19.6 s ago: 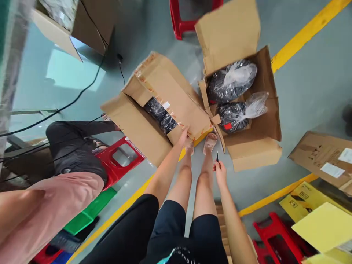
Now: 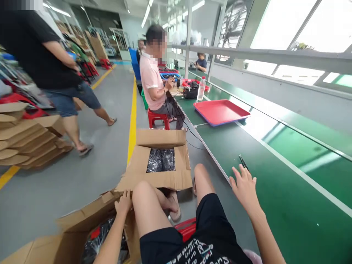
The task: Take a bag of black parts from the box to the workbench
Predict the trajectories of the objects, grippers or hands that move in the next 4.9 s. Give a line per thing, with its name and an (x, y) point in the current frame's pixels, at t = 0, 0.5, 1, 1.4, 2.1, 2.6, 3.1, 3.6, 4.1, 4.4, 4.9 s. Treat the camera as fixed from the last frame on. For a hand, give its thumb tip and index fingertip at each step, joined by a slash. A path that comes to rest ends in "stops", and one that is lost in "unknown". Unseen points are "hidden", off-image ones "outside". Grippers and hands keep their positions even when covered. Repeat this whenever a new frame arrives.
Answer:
brown cardboard box with taped flaps: (159, 161) (156, 162) (159, 159) (160, 161) (164, 156) (165, 155) (162, 153) (161, 154) (156, 147) stops
left hand: (127, 196)/(130, 192) (135, 193)/(136, 196) (145, 185)/(143, 186) (161, 182)/(157, 178) (169, 168)/(166, 174) (163, 172)/(158, 177) (139, 174)/(125, 176) (137, 180)/(126, 180) (154, 155)/(151, 155) (157, 157)/(157, 160) (159, 158)/(159, 162)

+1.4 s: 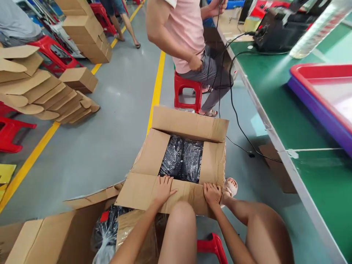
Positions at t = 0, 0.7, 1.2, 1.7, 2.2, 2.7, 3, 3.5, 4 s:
brown cardboard box with taped flaps: (179, 161) (186, 152) (187, 151) (183, 154) (181, 152) (175, 145) stops
clear bag of black parts: (173, 157) (173, 157) (173, 157) (173, 157) (168, 162) (166, 155) (170, 161) (169, 163) (158, 164)
left hand: (176, 189)/(172, 178) (190, 171)/(184, 175) (181, 177)/(172, 180) (148, 171)/(132, 169) (147, 176)/(134, 171) (171, 148)/(167, 146) (175, 160)/(175, 161) (178, 167)/(176, 169) (158, 203)/(155, 213)
right hand: (205, 184)/(205, 188) (218, 162)/(221, 166) (218, 163)/(221, 167) (189, 154)/(192, 149) (171, 143)/(173, 145) (171, 160)/(172, 169) (184, 183)/(181, 188) (178, 166)/(177, 166) (170, 203)/(174, 203)

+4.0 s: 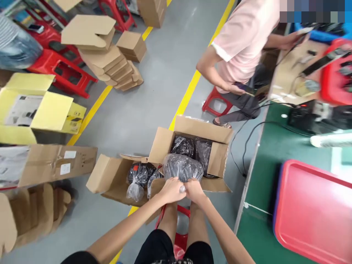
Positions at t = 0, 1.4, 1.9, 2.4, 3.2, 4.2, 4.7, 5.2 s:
clear bag of black parts: (183, 169) outside outside outside outside outside stops
empty red plastic tray: (316, 216) (316, 216) (316, 216) (316, 216) (316, 216) (321, 195) (305, 205) outside
empty blue plastic tray: (277, 205) hidden hidden hidden hidden (284, 218) (290, 248) outside
right hand: (184, 192)/(185, 192) outside outside outside unknown

